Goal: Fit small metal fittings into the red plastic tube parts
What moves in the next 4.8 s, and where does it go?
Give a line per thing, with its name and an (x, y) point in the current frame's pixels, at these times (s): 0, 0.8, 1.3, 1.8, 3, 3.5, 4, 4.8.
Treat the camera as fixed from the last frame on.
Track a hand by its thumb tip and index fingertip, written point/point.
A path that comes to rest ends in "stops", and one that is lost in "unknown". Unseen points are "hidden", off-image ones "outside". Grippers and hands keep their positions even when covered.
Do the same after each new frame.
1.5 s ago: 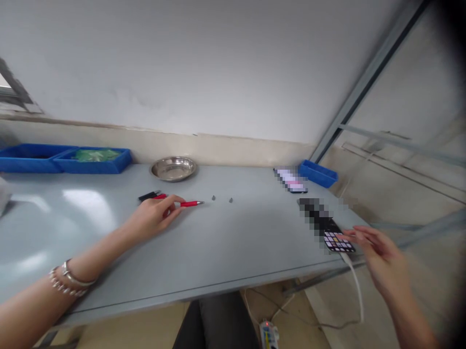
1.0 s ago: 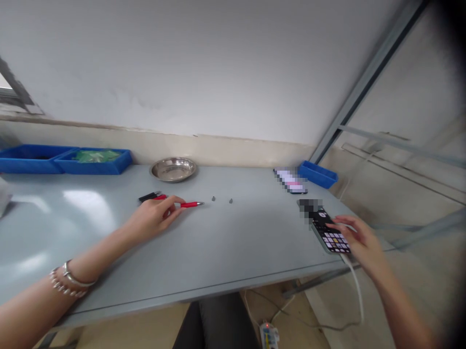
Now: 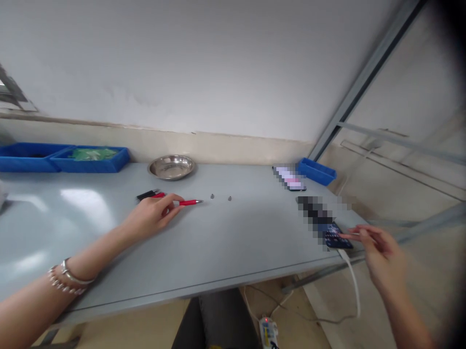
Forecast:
thin metal tool: (362, 234) (352, 232) (356, 230) hidden (358, 236) (356, 225) (348, 219) hidden
right hand: (360, 231)/(358, 231) (349, 231)/(345, 226) (351, 229)/(348, 225) unknown

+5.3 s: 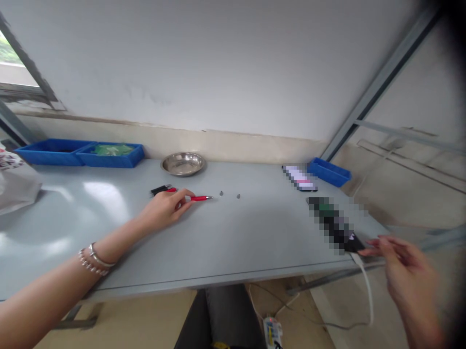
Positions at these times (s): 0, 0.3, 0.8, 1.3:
thin metal tool: hidden (378, 241) (372, 231) (375, 233)
right hand: (377, 240)/(380, 240) (368, 235)/(369, 233) (362, 227)/(360, 225) (362, 229)/(361, 227)

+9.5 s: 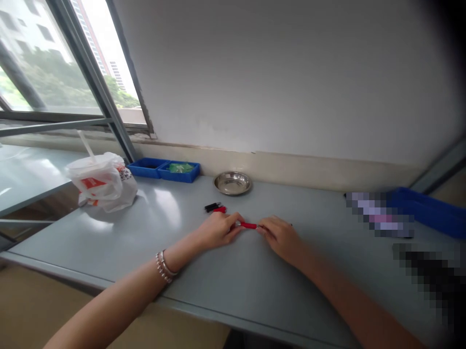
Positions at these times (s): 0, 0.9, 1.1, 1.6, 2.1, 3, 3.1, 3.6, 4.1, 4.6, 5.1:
red plastic tube part: (248, 225) hidden hidden (209, 202) stops
red plastic tube part: (221, 209) (220, 211) (221, 210) (242, 224) (248, 228) stops
small metal fitting: (291, 224) (289, 224) (288, 223) (263, 227) (259, 229) (258, 231) (258, 230) (258, 228) stops
left hand: (243, 228)/(243, 224) (217, 211)/(214, 208) (218, 217)/(214, 214) (237, 228)/(236, 226) (243, 231)/(243, 229) (243, 233)/(242, 229) (243, 232)/(242, 229) (242, 231)/(242, 228) (243, 232)/(243, 228) (243, 232)/(243, 228) (244, 228)/(242, 226)
right hand: (260, 228)/(258, 232) (289, 227)/(291, 227) (289, 224)/(289, 225) (263, 228)/(265, 227) (259, 231)/(262, 230) (259, 231)/(260, 233) (259, 230)/(260, 234) (259, 231)/(258, 231) (261, 230)/(257, 231) (260, 230)/(258, 235) (261, 229)/(257, 229)

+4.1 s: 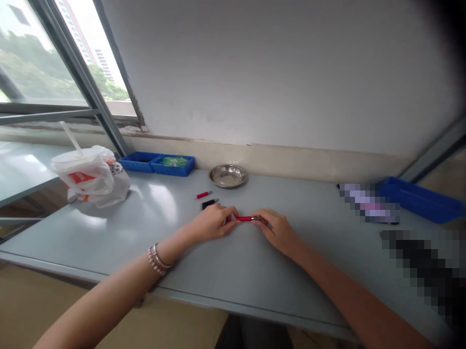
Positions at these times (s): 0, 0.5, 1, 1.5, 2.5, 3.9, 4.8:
red plastic tube part: (244, 218) (244, 220) (244, 217) (245, 218) (195, 188) hidden hidden
red plastic tube part: hidden hidden hidden hidden (215, 208) (215, 211) (239, 219)
small metal fitting: (253, 219) (253, 218) (253, 217) (255, 220) (204, 186) hidden hidden
small metal fitting: hidden hidden hidden hidden (261, 210) (263, 212) (251, 221)
thin metal tool: hidden hidden hidden hidden (270, 217) (272, 215) (261, 221)
left hand: (237, 223)/(237, 219) (238, 223)/(237, 220) (238, 219)/(236, 218) (237, 218)/(235, 220) (192, 189)/(188, 191) (212, 217)/(209, 211) (233, 223)/(233, 221)
right hand: (255, 221)/(251, 222) (254, 221)/(252, 226) (255, 220)/(251, 220) (255, 221)/(255, 225) (264, 215)/(259, 213) (263, 213)/(261, 212) (252, 222)/(252, 221)

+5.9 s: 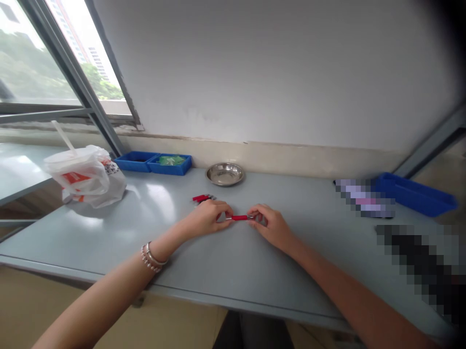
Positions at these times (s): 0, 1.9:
red plastic tube part: (240, 217) (200, 197)

